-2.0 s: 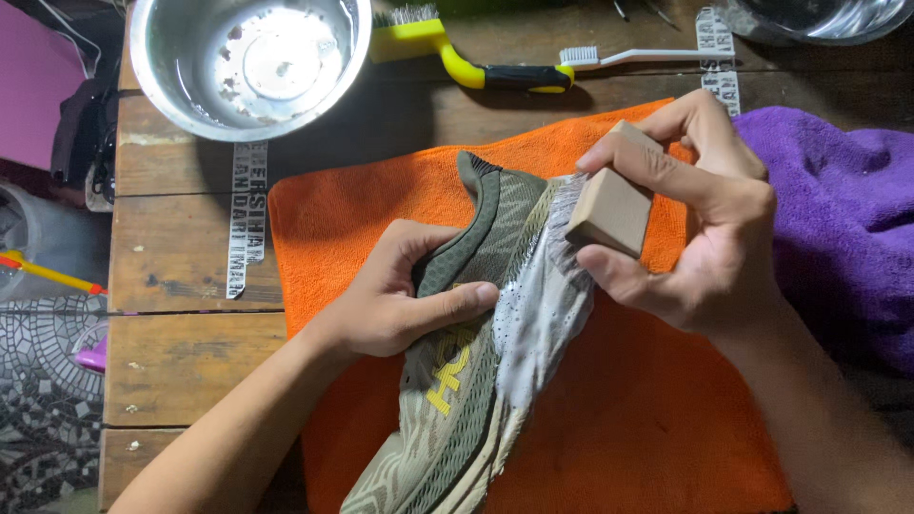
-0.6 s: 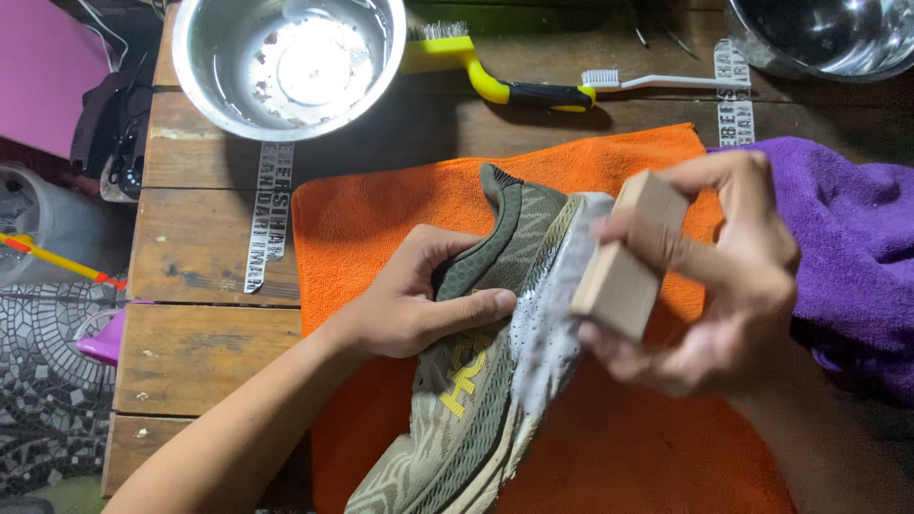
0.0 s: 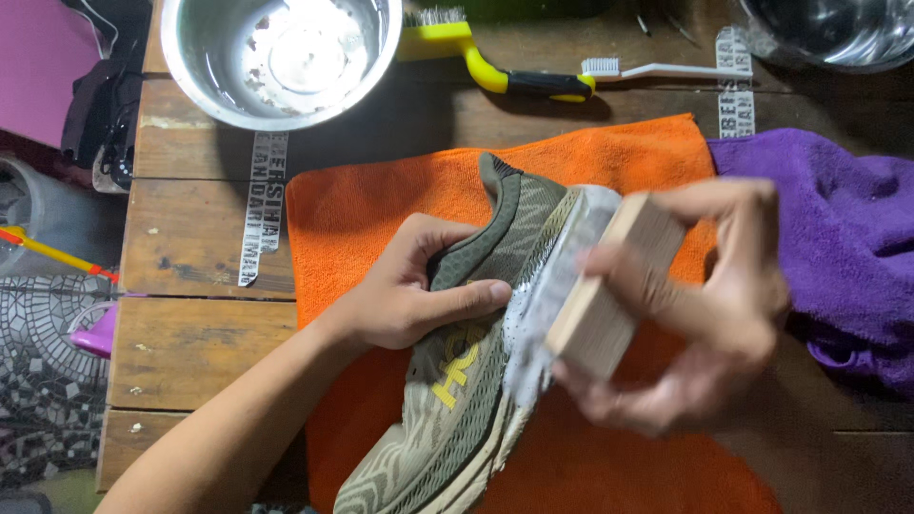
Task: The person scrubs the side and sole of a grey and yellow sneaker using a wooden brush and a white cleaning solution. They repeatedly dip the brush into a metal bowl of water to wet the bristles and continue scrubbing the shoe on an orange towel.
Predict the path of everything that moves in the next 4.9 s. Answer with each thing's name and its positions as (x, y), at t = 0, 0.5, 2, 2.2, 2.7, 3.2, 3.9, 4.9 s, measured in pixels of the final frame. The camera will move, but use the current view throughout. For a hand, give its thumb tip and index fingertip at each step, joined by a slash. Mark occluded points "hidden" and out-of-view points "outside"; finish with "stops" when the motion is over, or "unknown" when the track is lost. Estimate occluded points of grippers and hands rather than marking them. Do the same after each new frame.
wooden scrub brush: (607, 288) (645, 232) (591, 333) (592, 321) (586, 345) (585, 347) (578, 385) (617, 331)
left hand: (509, 291)/(466, 297) (506, 292)/(459, 298) (501, 285)/(472, 293) (501, 287)/(472, 295) (499, 325)/(494, 302) (490, 344)/(511, 299) (489, 314)/(514, 272) (491, 307)/(478, 292)
right hand: (563, 348)/(591, 241) (612, 313)/(619, 203) (542, 399)/(581, 295) (544, 417)/(573, 305) (541, 433)/(569, 313) (526, 455)/(564, 323) (527, 455)/(552, 359) (585, 394)/(593, 315)

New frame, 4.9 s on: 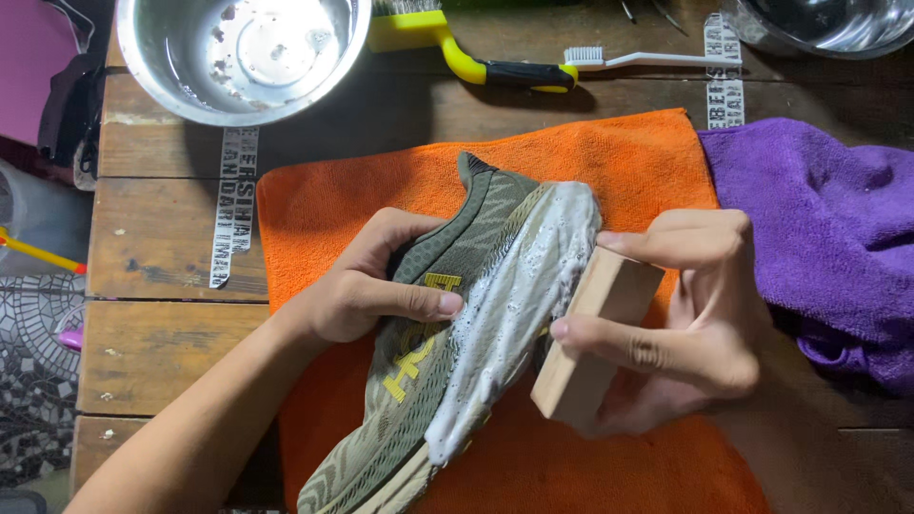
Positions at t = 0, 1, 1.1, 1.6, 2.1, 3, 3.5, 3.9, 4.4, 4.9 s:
grey-green and yellow sneaker: (446, 338) (442, 337) (442, 334) (432, 316) (423, 297) (435, 325) (428, 322) (424, 315) (428, 317) (428, 323)
wooden scrub brush: (591, 333) (514, 423) (532, 402) (673, 234) (682, 164) (573, 328) (514, 400) (524, 363) (572, 290) (505, 395)
left hand: (458, 310)/(448, 294) (454, 303)/(428, 288) (451, 298)/(427, 285) (441, 272)/(427, 252) (431, 235)/(432, 238) (447, 271)/(450, 268) (443, 269)/(442, 268) (442, 267)/(419, 274) (440, 267)/(398, 269) (443, 267)/(412, 272)
right hand: (559, 398)/(566, 317) (478, 464)/(523, 374) (500, 428)/(535, 367) (672, 338)/(682, 200) (754, 205)/(679, 92) (538, 437)/(593, 277) (526, 430)/(503, 388) (520, 379)/(511, 366) (536, 332)/(566, 288) (507, 453)/(484, 398)

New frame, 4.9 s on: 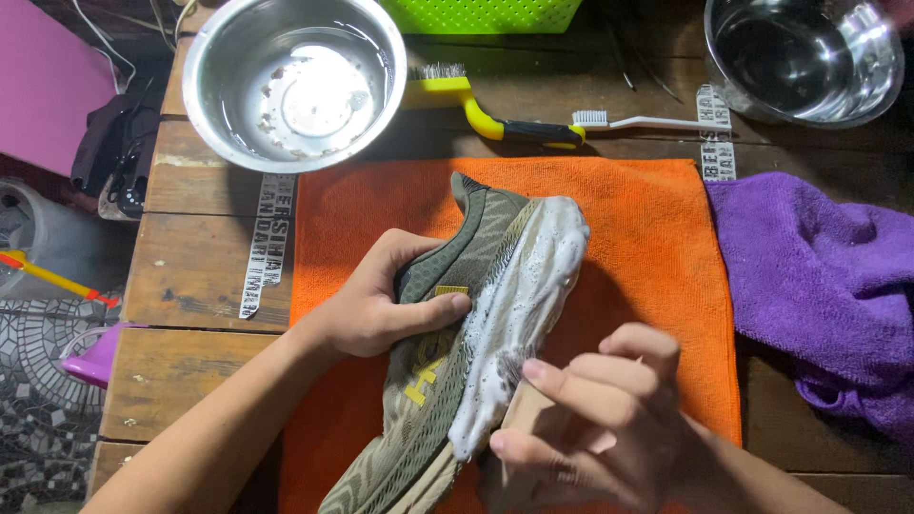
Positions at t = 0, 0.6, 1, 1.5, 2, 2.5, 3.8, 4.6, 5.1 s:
wooden scrub brush: (526, 423) (588, 309) (583, 317) (553, 395) (532, 422) (550, 402) (595, 311) (550, 398) (530, 450)
left hand: (470, 301)/(440, 305) (468, 302)/(443, 305) (467, 302)/(444, 304) (470, 304)/(443, 307) (471, 302)/(430, 304) (471, 302)/(434, 306) (469, 298)/(439, 305) (472, 315)/(434, 312) (475, 320)/(441, 314)
right hand: (528, 479)/(506, 425) (537, 392)/(598, 284) (544, 383)/(587, 294) (521, 444)/(568, 353) (520, 475)/(529, 401) (532, 435)/(552, 361) (545, 392)/(599, 302) (522, 462)/(536, 384) outside/(512, 449)

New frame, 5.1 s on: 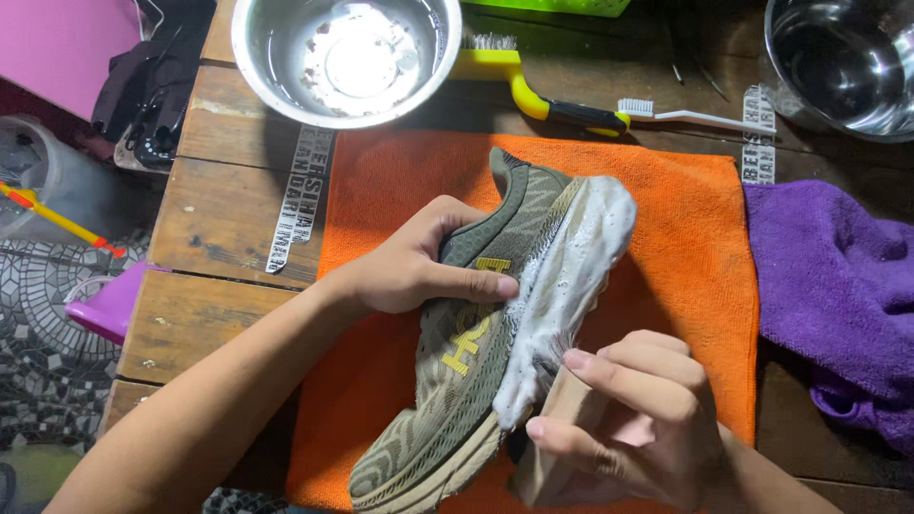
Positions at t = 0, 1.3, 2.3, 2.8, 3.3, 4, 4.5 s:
wooden scrub brush: (557, 423) (632, 285) (580, 369) (667, 276) (630, 312) (594, 360) (548, 449)
left hand: (515, 290)/(478, 283) (511, 284)/(480, 277) (506, 279)/(462, 266) (507, 277)/(475, 274) (504, 275)/(471, 269) (511, 279)/(474, 271) (511, 276)/(488, 271)
right hand: (548, 484)/(541, 419) (572, 351)/(633, 275) (554, 410)/(574, 350) (626, 365)/(681, 255) (563, 387)/(625, 297) (552, 468)/(588, 317) outside/(543, 420)

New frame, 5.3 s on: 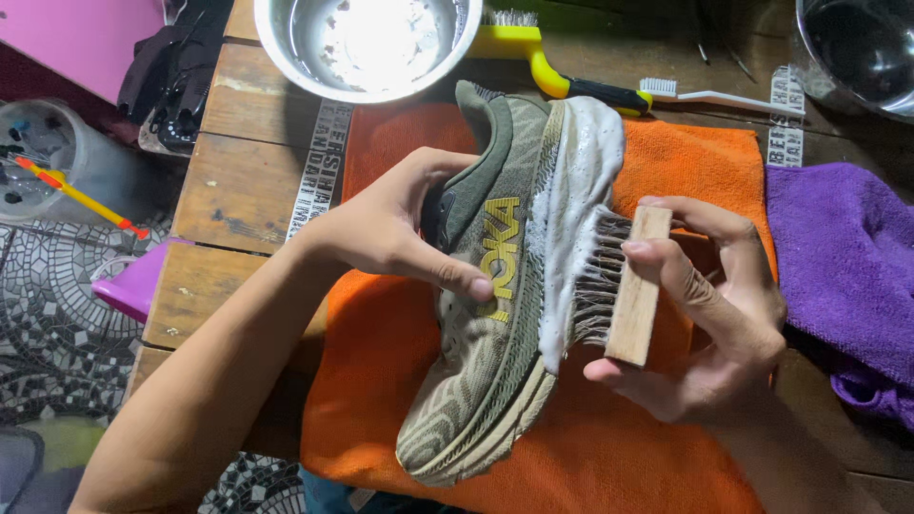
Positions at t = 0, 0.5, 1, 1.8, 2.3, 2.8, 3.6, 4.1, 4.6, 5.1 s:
grey-green and yellow sneaker: (506, 278) (518, 266) (524, 256) (519, 256) (513, 297) (509, 298) (520, 293) (522, 296) (516, 290) (515, 293)
wooden scrub brush: (626, 283) (648, 278) (650, 303) (597, 382) (597, 384) (578, 418) (600, 383) (594, 399) (601, 371) (600, 397)
left hand: (477, 283)/(490, 169) (506, 252)/(522, 195) (540, 210)/(514, 193) (531, 210)/(512, 204) (544, 272)/(464, 259) (542, 271)/(462, 256) (545, 272)/(491, 266) (547, 273)/(494, 268) (544, 270)/(490, 265) (543, 271)/(484, 265)
right hand: (587, 372)/(634, 250) (619, 361)/(700, 214) (627, 392)/(716, 262) (632, 401)/(627, 353) (621, 395)/(617, 358) (612, 446)/(602, 395) (625, 443)/(628, 371) (673, 450)/(617, 378) (633, 412)/(619, 346) (611, 440)/(611, 370)

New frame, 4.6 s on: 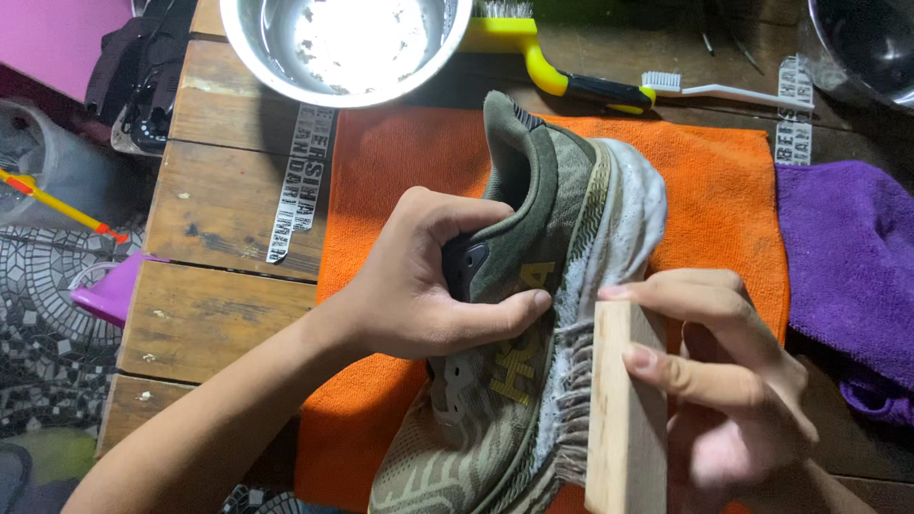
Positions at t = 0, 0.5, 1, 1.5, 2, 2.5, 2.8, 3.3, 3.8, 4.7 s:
wooden scrub brush: (615, 407) (615, 434) (614, 427) (623, 375) (583, 467) (606, 464) (610, 445) (588, 452) (630, 388) (611, 424)
left hand: (550, 295)/(491, 289) (548, 296)/(484, 290) (547, 294)/(481, 289) (543, 290)/(487, 283) (543, 289)/(468, 282) (541, 292)/(486, 282) (527, 262)/(483, 278) (530, 257)/(482, 274) stops
right hand: (654, 456)/(634, 377) (630, 485)/(626, 404) (639, 448)/(645, 399) (644, 435)/(658, 364) (607, 483)/(638, 443) outside/(644, 427) (586, 506)/(638, 427) (624, 463)/(613, 446) (603, 459)/(650, 343) (595, 454)/(639, 373)

